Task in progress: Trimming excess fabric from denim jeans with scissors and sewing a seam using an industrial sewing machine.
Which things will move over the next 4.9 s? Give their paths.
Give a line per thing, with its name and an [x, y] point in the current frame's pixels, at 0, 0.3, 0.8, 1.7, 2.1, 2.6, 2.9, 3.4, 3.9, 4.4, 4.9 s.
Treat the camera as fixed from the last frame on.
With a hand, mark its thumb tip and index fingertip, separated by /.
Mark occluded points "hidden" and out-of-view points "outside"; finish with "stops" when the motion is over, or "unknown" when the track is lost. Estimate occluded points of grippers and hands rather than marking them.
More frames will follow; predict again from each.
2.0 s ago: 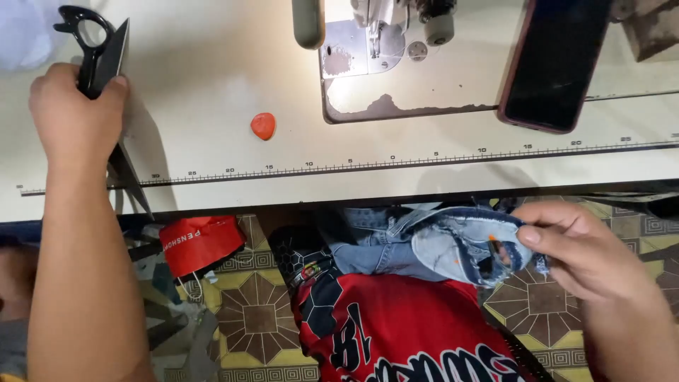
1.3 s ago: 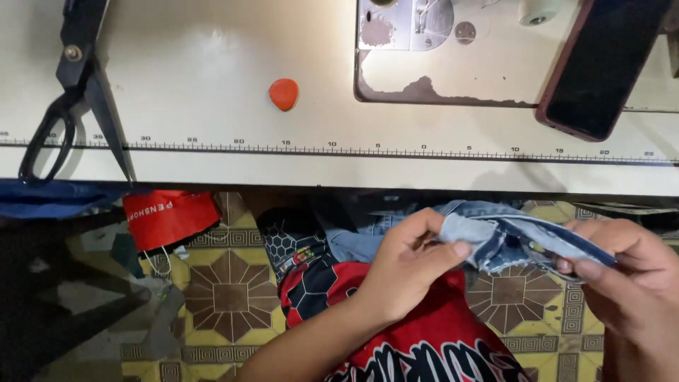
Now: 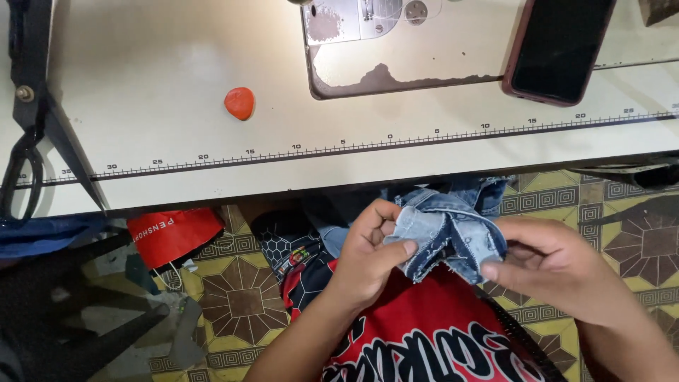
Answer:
large black scissors: [27, 95] [27, 95] [27, 95] [33, 70] [33, 134] [324, 269] [318, 268] [327, 251] [330, 257] [215, 202] [25, 79]
blue denim jeans: [440, 226] [442, 226] [441, 219] [402, 230] [383, 217] [379, 204] [381, 204] [381, 204] [381, 201] [385, 218] [413, 208]
left hand: [415, 243]/[407, 227] [428, 254]/[419, 218] [430, 234]/[419, 216] [53, 64]/outside [34, 81]/[9, 57] [338, 272]/[312, 282] [319, 267]/[318, 268] [333, 239]/[334, 249] [331, 243]/[328, 252] [233, 202]/[214, 200] [11, 17]/outside
right hand: [484, 271]/[461, 248] [472, 271]/[461, 240] [467, 242]/[458, 230] [449, 255]/[436, 240] [414, 229]/[405, 205] [399, 232]/[389, 199] [397, 235]/[385, 197] [396, 258]/[402, 224] [397, 256]/[393, 216] [411, 251]/[390, 211] [446, 230]/[427, 177]

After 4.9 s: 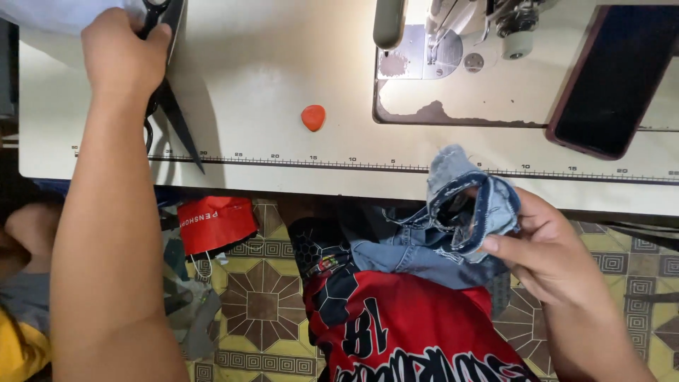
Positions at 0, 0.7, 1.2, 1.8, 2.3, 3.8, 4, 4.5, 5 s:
blue denim jeans: [454, 221] [484, 205] [486, 204] [495, 203] [493, 202] [493, 206] [493, 206] [492, 215] [499, 224]
left hand: [163, 27]/[142, 36] [458, 216]/[451, 185] [462, 221]/[452, 223] [475, 229]/[471, 218] [477, 230]/[474, 218] [480, 237]/[478, 221] [480, 238]/[481, 224] [495, 257]/[492, 244] [509, 269]/[505, 259]
right hand: [482, 244]/[470, 196] [510, 234]/[506, 181] [505, 225]/[502, 212] [510, 218]/[508, 206] [501, 219]/[505, 184] [503, 225]/[512, 181] [502, 226]/[510, 181] [515, 248]/[543, 211] [554, 261]/[574, 230]

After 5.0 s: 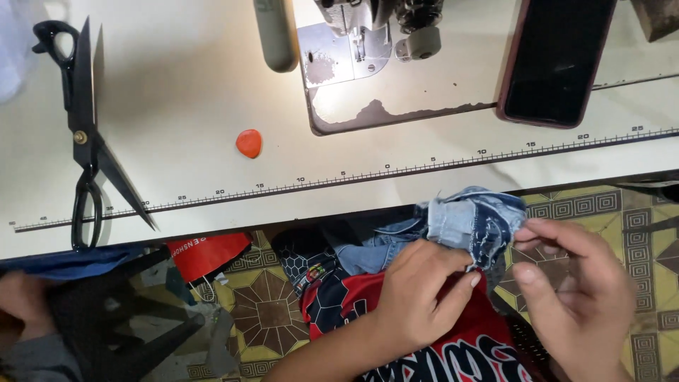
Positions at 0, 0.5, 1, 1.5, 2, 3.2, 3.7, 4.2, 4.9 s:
blue denim jeans: [458, 229] [440, 233] [430, 237] [428, 238] [456, 239] [405, 260] [389, 249] [375, 249] [385, 246]
left hand: [475, 277]/[470, 265] [471, 267]/[479, 266] [481, 276]/[486, 277] [484, 275]/[485, 281] [437, 272]/[444, 268] [369, 273]/[364, 257] [357, 263]/[352, 231] [361, 262]/[352, 224] [335, 260]/[325, 217]
right hand: [518, 261]/[534, 223] [473, 261]/[481, 217] [472, 266]/[475, 217] [487, 255]/[484, 228] [512, 252]/[514, 221] [426, 277]/[439, 236] [405, 259]/[412, 217] [396, 247]/[388, 213] [421, 246]/[410, 222]

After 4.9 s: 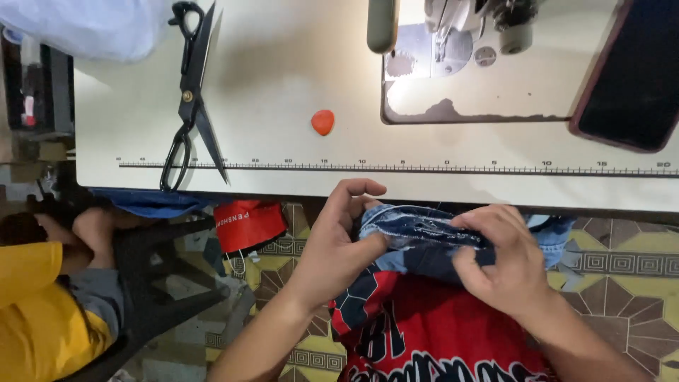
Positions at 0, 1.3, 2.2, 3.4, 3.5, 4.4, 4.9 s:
blue denim jeans: [435, 236] [434, 239] [437, 239] [456, 241] [462, 242] [476, 239] [476, 252]
left hand: [387, 235]/[385, 195] [400, 246]/[394, 212] [398, 241]/[393, 219] [438, 246]/[450, 232] [448, 262]/[453, 245] [457, 243]/[464, 248] [455, 259]/[454, 255]
right hand: [467, 246]/[462, 219] [447, 247]/[458, 209] [466, 252]/[460, 226] [481, 259]/[477, 242] [476, 264]/[470, 250] [483, 278]/[478, 265] [490, 268]/[489, 274]

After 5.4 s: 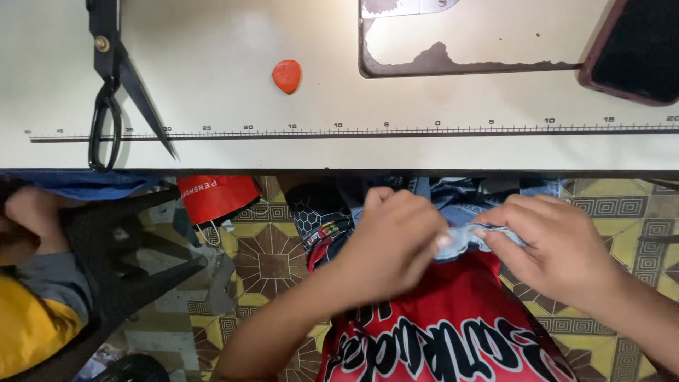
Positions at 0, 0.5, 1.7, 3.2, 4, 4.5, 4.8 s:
blue denim jeans: [464, 218] [465, 224] [462, 218] [453, 223] [458, 230] [466, 233] [458, 232]
left hand: [440, 239]/[440, 240] [450, 234]/[426, 228] [438, 242]/[442, 234] [446, 248]/[447, 243] [439, 257]/[439, 268] [450, 262]/[441, 272] [451, 266]/[440, 267]
right hand: [482, 237]/[481, 225] [489, 240]/[481, 235] [488, 237]/[484, 242] [469, 240]/[465, 249] [489, 275]/[482, 281] [493, 265]/[474, 275] [482, 269]/[470, 286]

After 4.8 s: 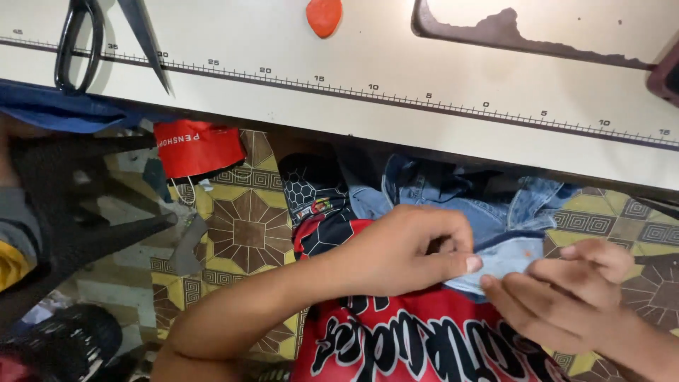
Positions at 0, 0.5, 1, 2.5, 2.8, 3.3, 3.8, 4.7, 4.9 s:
blue denim jeans: [486, 228] [477, 229] [478, 235] [466, 230] [471, 227] [488, 229] [482, 231] [476, 230] [471, 229]
left hand: [477, 263]/[463, 263] [478, 284]/[482, 280] [464, 279]/[465, 282] [460, 275]/[445, 274] [458, 280]/[471, 276] [461, 260]/[473, 262] [457, 249]/[460, 252] [465, 270]/[460, 259] [454, 263]/[452, 254]
right hand: [502, 271]/[487, 286] [520, 284]/[507, 280] [477, 289]/[471, 283] [478, 277]/[473, 276] [492, 278]/[484, 265] [482, 278]/[488, 263] [485, 276]/[483, 256] [474, 267]/[465, 263] [479, 269]/[468, 252]

